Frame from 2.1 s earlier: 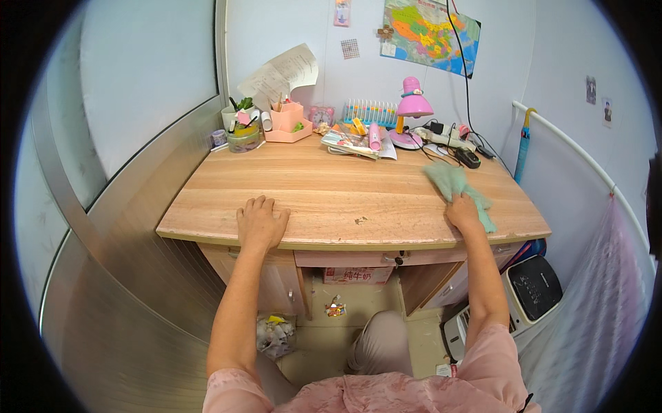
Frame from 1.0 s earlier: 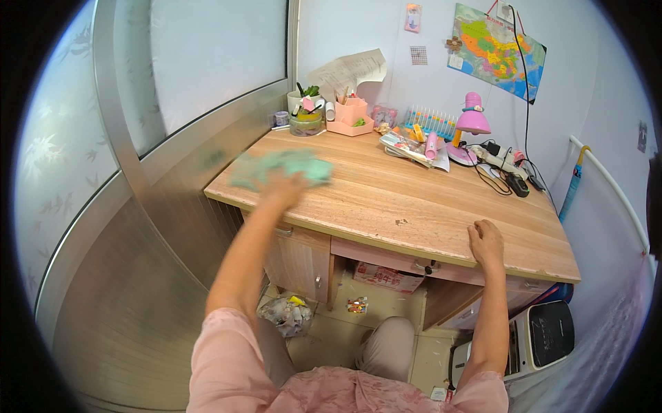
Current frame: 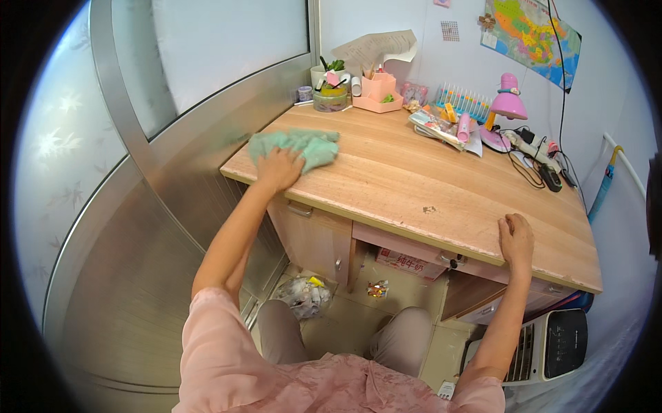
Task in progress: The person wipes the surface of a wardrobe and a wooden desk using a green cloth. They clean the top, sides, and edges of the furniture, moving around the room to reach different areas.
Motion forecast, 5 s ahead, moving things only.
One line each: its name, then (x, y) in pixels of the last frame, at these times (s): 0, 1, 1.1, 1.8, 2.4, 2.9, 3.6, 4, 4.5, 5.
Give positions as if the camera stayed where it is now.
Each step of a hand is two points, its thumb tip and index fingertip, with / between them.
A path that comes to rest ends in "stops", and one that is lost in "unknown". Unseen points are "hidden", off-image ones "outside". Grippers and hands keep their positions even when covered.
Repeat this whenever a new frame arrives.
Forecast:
green cleaning cloth: (298, 148) (303, 215) (286, 214) (347, 222) (321, 235) (305, 235) (267, 215) (331, 272) (338, 239) (413, 260)
left hand: (303, 164)/(301, 153) (316, 233)/(299, 218) (300, 230)/(285, 218) (358, 236)/(354, 220) (340, 246)/(327, 235) (313, 236)/(302, 231) (287, 219)/(273, 218) (316, 261)/(328, 259) (373, 251)/(367, 242) (425, 278)/(432, 263)

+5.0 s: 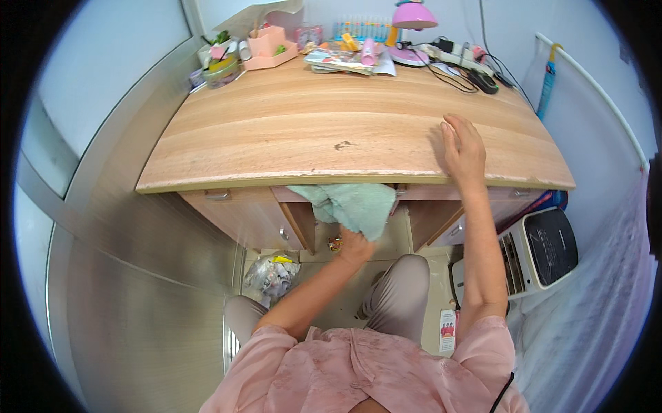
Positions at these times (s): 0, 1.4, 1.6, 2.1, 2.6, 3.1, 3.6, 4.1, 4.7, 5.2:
green cleaning cloth: (352, 204) (472, 198) (481, 200) (517, 207) (540, 205) (472, 221) (458, 239) (489, 222) (461, 236) (445, 238)
left hand: (371, 220)/(373, 202) (382, 170)/(374, 136) (384, 179)/(380, 140) (376, 179)/(375, 140) (372, 180)/(372, 142) (372, 180)/(376, 140) stops
right hand: (446, 132)/(448, 123) (463, 187)/(473, 184) (485, 198)/(488, 194) (522, 205)/(522, 200) (532, 196)/(533, 192) (476, 209)/(479, 206) (472, 235)/(462, 232) (461, 211)/(468, 205) (463, 235)/(465, 231) (455, 239)/(455, 235)

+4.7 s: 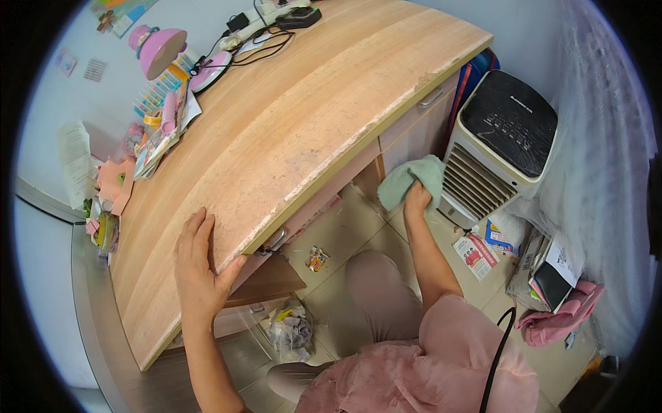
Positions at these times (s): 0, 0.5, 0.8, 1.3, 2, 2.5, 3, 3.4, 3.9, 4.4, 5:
green cleaning cloth: (412, 178) (397, 192) (495, 117) (344, 72) (397, 35) (269, 140) (242, 144) (220, 165) (148, 223) (210, 202) (186, 241)
left hand: (242, 259)/(209, 221) (244, 257)/(210, 219) (243, 253)/(210, 218) (248, 251)/(212, 217) (249, 248)/(212, 213) (249, 249)/(212, 216) (247, 247)/(208, 214) (279, 153)/(238, 141) (170, 219)/(161, 211) (223, 226)/(215, 203) (212, 271)/(199, 239)
right hand: (413, 175)/(412, 168) (409, 185)/(405, 180) (465, 132)/(463, 115) (363, 81)/(370, 71) (411, 39)/(424, 36) (291, 134)/(290, 115) (242, 134)/(252, 114) (330, 71)/(342, 71) (329, 75)/(341, 74) (333, 79)/(340, 65) (265, 151)/(280, 121)

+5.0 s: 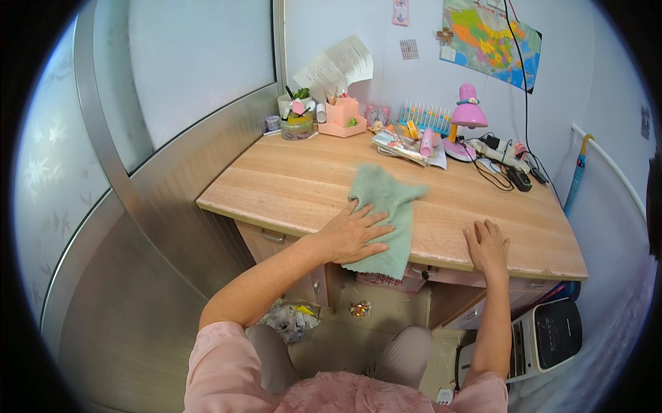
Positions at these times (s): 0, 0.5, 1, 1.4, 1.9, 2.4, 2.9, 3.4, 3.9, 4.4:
green cleaning cloth: (384, 215) (250, 166) (226, 182) (303, 199) (337, 211) (231, 193) (226, 190) (318, 210) (402, 224) (410, 225)
left hand: (380, 244)/(386, 223) (266, 175)/(255, 168) (239, 192)/(231, 184) (305, 216)/(302, 197) (348, 229)/(345, 207) (234, 225)/(233, 201) (222, 222)/(224, 198) (321, 249)/(333, 223) (381, 261)/(402, 237) (407, 261)/(424, 239)
right hand: (468, 231)/(479, 225) (471, 232)/(481, 225) (471, 230)/(481, 223) (473, 231)/(482, 223) (472, 231)/(482, 224) (471, 231)/(480, 223) (474, 230)/(484, 224) (473, 229)/(481, 224) (479, 221)/(479, 220) (542, 241)/(540, 240)

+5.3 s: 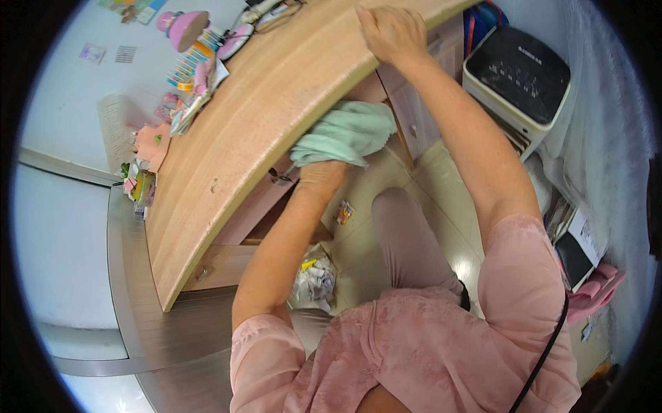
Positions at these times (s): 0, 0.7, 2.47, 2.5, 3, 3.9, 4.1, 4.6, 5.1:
green cleaning cloth: (343, 133) (338, 161) (251, 235) (247, 241) (216, 266) (253, 243) (237, 268) (262, 263) (285, 260)
left hand: (341, 152)/(342, 131) (361, 148)/(362, 143) (254, 227)/(239, 220) (250, 231)/(236, 226) (214, 252)/(205, 253) (249, 228)/(244, 227) (232, 257)/(229, 259) (259, 251)/(253, 256) (270, 261)/(273, 251)
right hand: (360, 12)/(368, 18) (367, 6)/(378, 20) (390, 7)/(394, 2) (389, 6)/(394, 2) outside outside outside outside outside

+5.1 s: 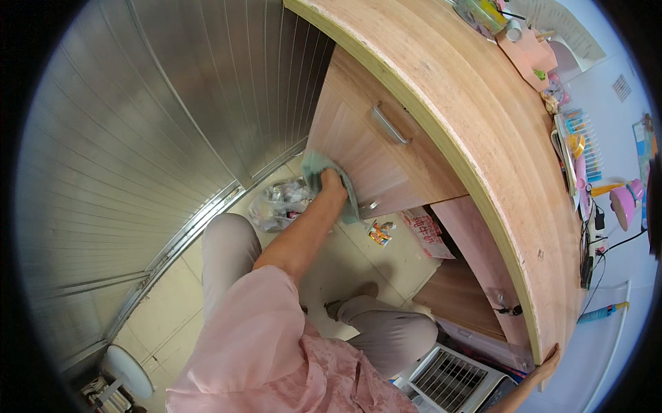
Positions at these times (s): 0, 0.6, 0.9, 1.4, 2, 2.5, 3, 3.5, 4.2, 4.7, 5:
green cleaning cloth: (329, 178) (360, 174) (402, 227) (542, 230) (380, 58) (329, 14) outside outside (295, 73) (265, 70) (275, 60)
left hand: (328, 159)/(336, 157) (363, 172)/(361, 163) (396, 218)/(413, 199) (296, 226)/(304, 201) (282, 224)/(278, 217) (283, 225)/(283, 213) (285, 230)/(285, 217) (290, 235)/(290, 220) (289, 239)/(291, 223) (290, 231)/(292, 218) (293, 235)/(295, 221)
right hand: (561, 350)/(560, 342) (558, 341)/(557, 334) (517, 336)/(561, 323) (576, 243)/(600, 222) (408, 100)/(420, 67) (357, 51)/(363, 27) outside (220, 31)/outside (306, 56)/(314, 52) (245, 88)/(265, 67) (253, 88)/(268, 58)

